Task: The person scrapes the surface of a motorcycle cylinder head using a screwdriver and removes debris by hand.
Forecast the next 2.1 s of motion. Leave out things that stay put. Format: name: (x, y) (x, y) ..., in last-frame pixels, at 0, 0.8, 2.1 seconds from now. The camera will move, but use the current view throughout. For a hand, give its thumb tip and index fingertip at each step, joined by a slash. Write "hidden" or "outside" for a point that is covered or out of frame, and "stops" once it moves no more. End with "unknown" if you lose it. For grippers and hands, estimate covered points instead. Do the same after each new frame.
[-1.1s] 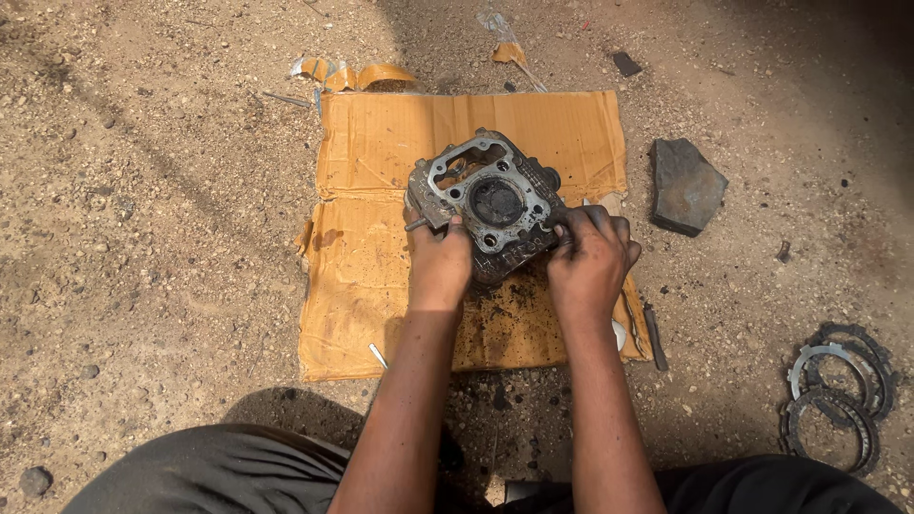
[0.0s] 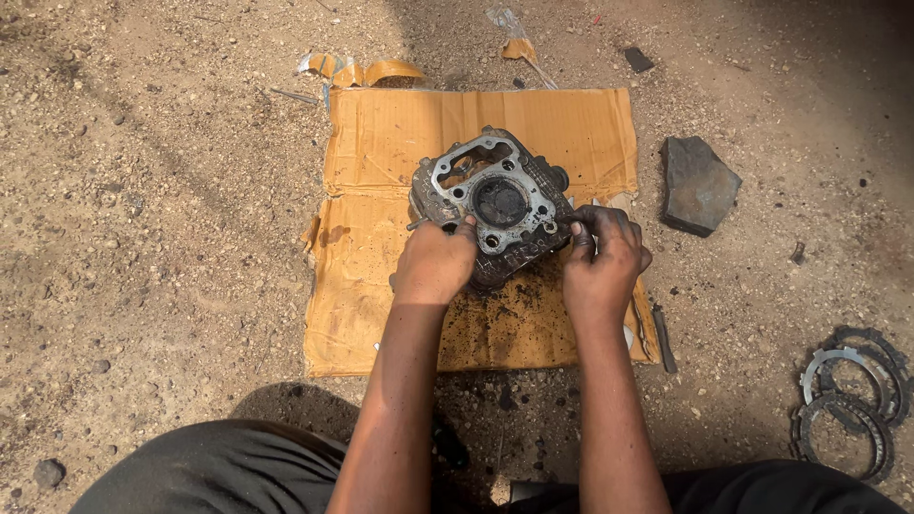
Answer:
left hand: (468, 222)/(439, 239) (469, 228)/(445, 217) (475, 227)/(418, 234)

